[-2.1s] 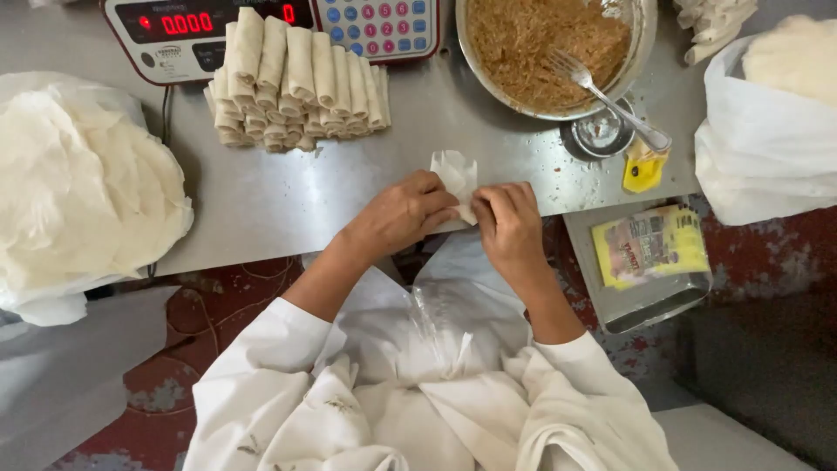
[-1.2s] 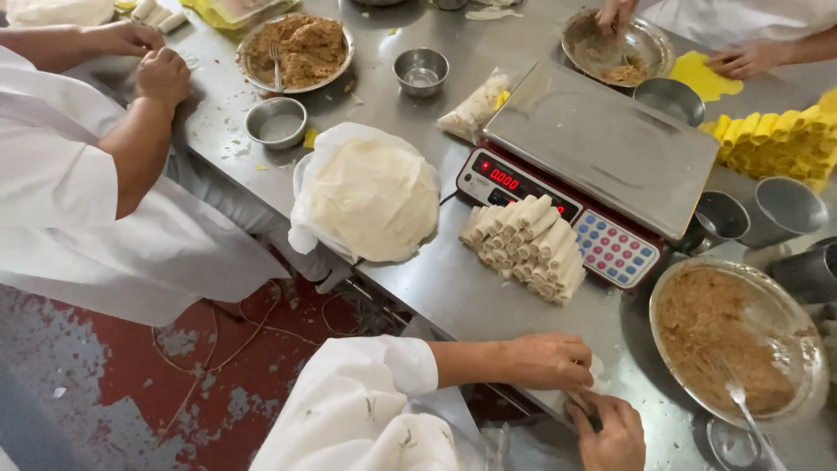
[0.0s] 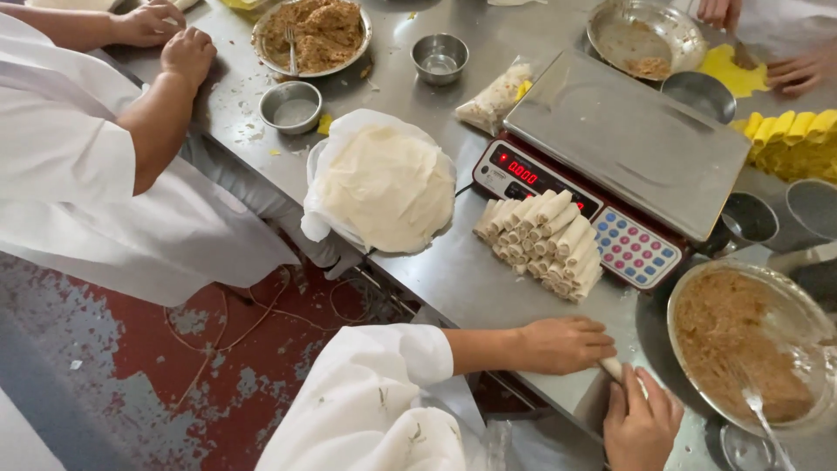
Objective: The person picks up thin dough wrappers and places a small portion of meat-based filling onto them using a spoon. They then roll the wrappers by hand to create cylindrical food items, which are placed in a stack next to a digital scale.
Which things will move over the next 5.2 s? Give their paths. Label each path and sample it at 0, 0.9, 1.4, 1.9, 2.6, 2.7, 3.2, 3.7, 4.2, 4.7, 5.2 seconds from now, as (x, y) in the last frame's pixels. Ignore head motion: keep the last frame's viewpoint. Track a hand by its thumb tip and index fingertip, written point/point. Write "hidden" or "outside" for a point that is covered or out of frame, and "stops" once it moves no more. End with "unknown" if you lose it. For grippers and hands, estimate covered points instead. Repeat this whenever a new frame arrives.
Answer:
white dough wrapper roll: (611, 366) (584, 286) (493, 224) hidden hidden hidden hidden hidden hidden hidden hidden
white dough wrapper roll: hidden hidden hidden (369, 139) (327, 121) (379, 134) (586, 392) (566, 421) (658, 350) (640, 364) (631, 354)
left hand: (598, 362)/(616, 352) (574, 294)/(578, 273) (497, 187)/(497, 181) (355, 126)/(346, 140) (316, 112)/(330, 106) (363, 138)/(377, 135) (547, 325)/(565, 285) (561, 429)/(589, 397) (589, 353)/(600, 351) (553, 362)/(568, 348) (548, 456)/(605, 434)
right hand: (618, 382)/(628, 367) (575, 370)/(599, 360) (572, 377)/(584, 368) (571, 374)/(580, 365) (571, 375)/(574, 368) (564, 372)/(581, 362) (591, 427)/(601, 397) (597, 414)/(585, 421) (670, 425)/(670, 416) (628, 418)/(633, 413) (598, 381)/(610, 362)

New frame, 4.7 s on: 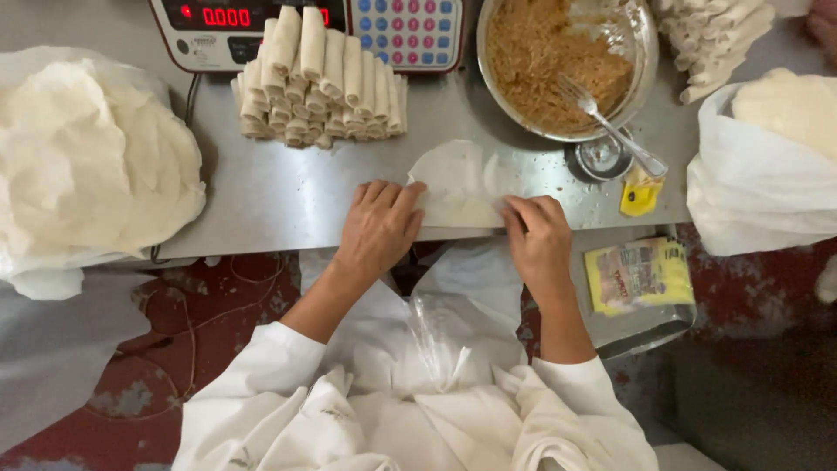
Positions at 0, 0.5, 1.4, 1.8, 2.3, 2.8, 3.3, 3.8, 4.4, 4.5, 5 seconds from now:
white dough wrapper roll: (458, 187) (448, 178) (478, 172) (478, 172) (474, 180) (474, 180) (481, 177) (467, 190) (461, 215) stops
metal fork: (611, 128) (611, 128) (587, 114) (551, 183) (610, 126) (603, 131) stops
left hand: (419, 209)/(421, 188) (469, 283)/(499, 231) (467, 280)/(519, 229) (472, 216)/(467, 146) (460, 212)/(461, 199) (461, 218)/(460, 198) (436, 210)/(427, 173) (429, 217)/(420, 182) (433, 203)/(423, 190) (442, 193)/(440, 192) (440, 200)/(424, 149)
right hand: (506, 207)/(508, 200) (463, 198)/(464, 171) (600, 127)/(577, 113) (549, 197)/(532, 184) (634, 142)/(609, 126) (477, 216)/(478, 205) (640, 132)/(639, 136) (502, 221)/(511, 210) (509, 213)/(533, 193) (510, 215)/(543, 191) (516, 213)/(544, 189)

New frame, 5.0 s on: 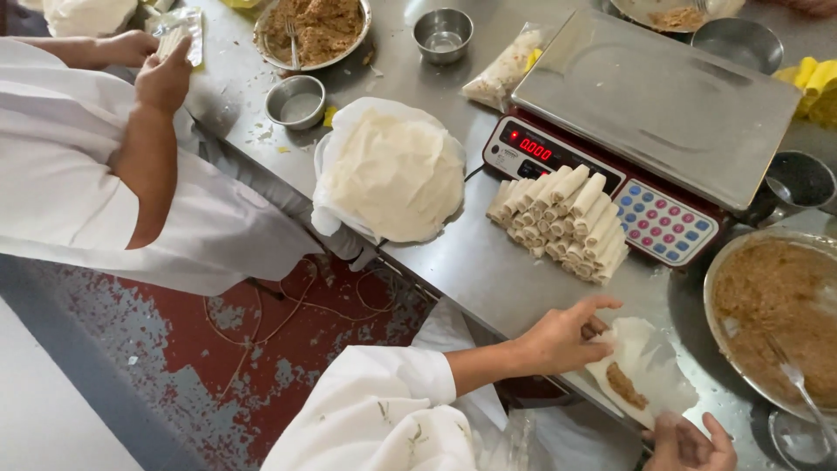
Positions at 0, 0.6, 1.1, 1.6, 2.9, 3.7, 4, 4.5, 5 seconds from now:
white dough wrapper roll: (637, 372) (647, 358) (638, 363) (633, 374) (644, 362) (651, 353) (530, 192) (492, 196) (492, 196)
left hand: (612, 350)/(619, 304) (628, 427)/(643, 392) (613, 429)/(632, 377) (612, 403)/(646, 396) (623, 353)/(643, 348) (632, 344)/(654, 337) (523, 213)/(519, 196) (480, 201)/(475, 198) (386, 146)/(392, 167)
right hand: (663, 417)/(708, 417) (762, 431)/(759, 413) (631, 355)/(647, 328) (618, 414)/(620, 416) (643, 370)/(656, 366) (681, 360)/(676, 347) (631, 365)/(644, 355) (631, 368)/(640, 360) (636, 363)/(631, 363)

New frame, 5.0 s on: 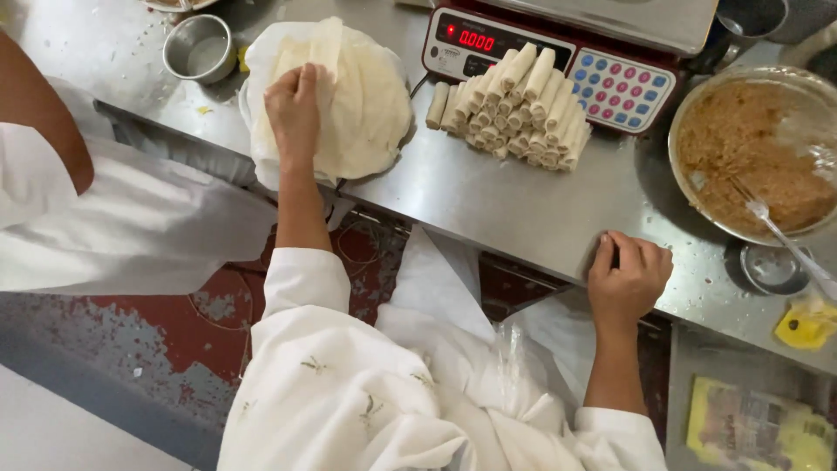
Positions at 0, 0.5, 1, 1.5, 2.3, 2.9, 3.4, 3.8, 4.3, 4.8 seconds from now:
white dough wrapper roll: (324, 65) (359, 63) (632, 229) (609, 236) (586, 225) (604, 232) stops
metal fork: (782, 238) (782, 238) (782, 238) (782, 238) (782, 238) (781, 229) (777, 211) (755, 224) (699, 281) (803, 235)
left hand: (307, 66)/(322, 91) (358, 53)/(356, 35) (584, 214)/(589, 202) (564, 238)/(574, 231) (567, 322)/(621, 282) (563, 321)/(632, 282) (568, 318)/(642, 287) (594, 293)/(639, 247) (597, 264)/(607, 251) (548, 226)/(541, 204)
right hand: (614, 234)/(609, 236) (607, 240)/(620, 230) (661, 263)/(680, 267) (687, 282)/(688, 274) (606, 238)/(620, 210) (738, 231)/(733, 216) (797, 230)/(769, 207) (763, 244)/(751, 220) (729, 307)/(707, 291) (698, 274)/(718, 275)

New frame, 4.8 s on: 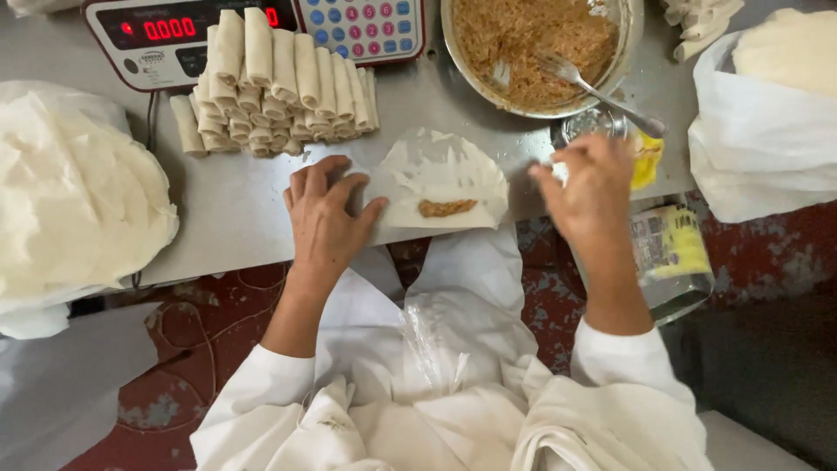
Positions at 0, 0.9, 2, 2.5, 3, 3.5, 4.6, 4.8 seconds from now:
white dough wrapper roll: (438, 183) (437, 191) (439, 172) (446, 181) (445, 159) (439, 218) (188, 123) (188, 123)
torn thin dough wrapper: hidden hidden hidden hidden hidden hidden (13, 196) outside
left hand: (381, 203)/(363, 183) (446, 236)/(449, 210) (434, 197)/(437, 196) (425, 189)/(438, 170) (424, 174)/(438, 155) (434, 234)/(433, 200) outside outside
right hand: (536, 174)/(552, 166) (453, 240)/(468, 208) (443, 199)/(444, 192) (458, 189)/(455, 176) (456, 176)/(453, 155) (441, 223)/(441, 198) (414, 222)/(416, 203) (413, 221)/(413, 204)

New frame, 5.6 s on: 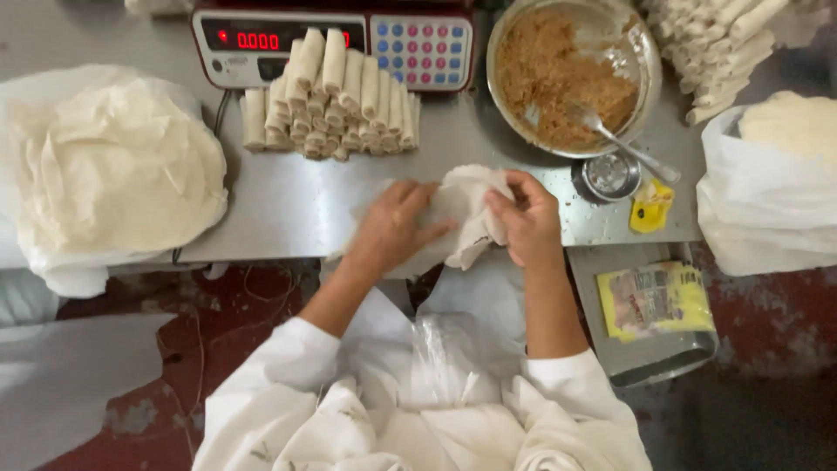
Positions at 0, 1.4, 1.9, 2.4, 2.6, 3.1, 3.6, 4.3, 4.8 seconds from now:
thin round dough wrapper: (471, 209) (443, 213) (432, 214) (467, 172) (455, 188) (443, 190) (463, 193) stops
torn thin dough wrapper: (379, 235) (282, 207) stops
metal fork: (624, 147) (624, 147) (624, 147) (624, 147) (624, 147) (624, 147) (620, 133) (595, 130) (509, 217)
left hand: (451, 223)/(436, 187) (417, 206)/(413, 198) (401, 210)/(400, 198) (429, 202)/(429, 206) (431, 237)/(425, 228) (471, 290)/(491, 232) (475, 287)/(513, 227) (476, 280)/(508, 221) (465, 231)/(462, 174)
right hand: (485, 198)/(495, 180) (487, 221)/(497, 209) (476, 199)/(471, 191) (517, 204)/(513, 200) (547, 227)/(539, 216) (461, 199)/(467, 171) (636, 160)/(621, 141) (608, 154)/(591, 139) (524, 228)/(506, 217)

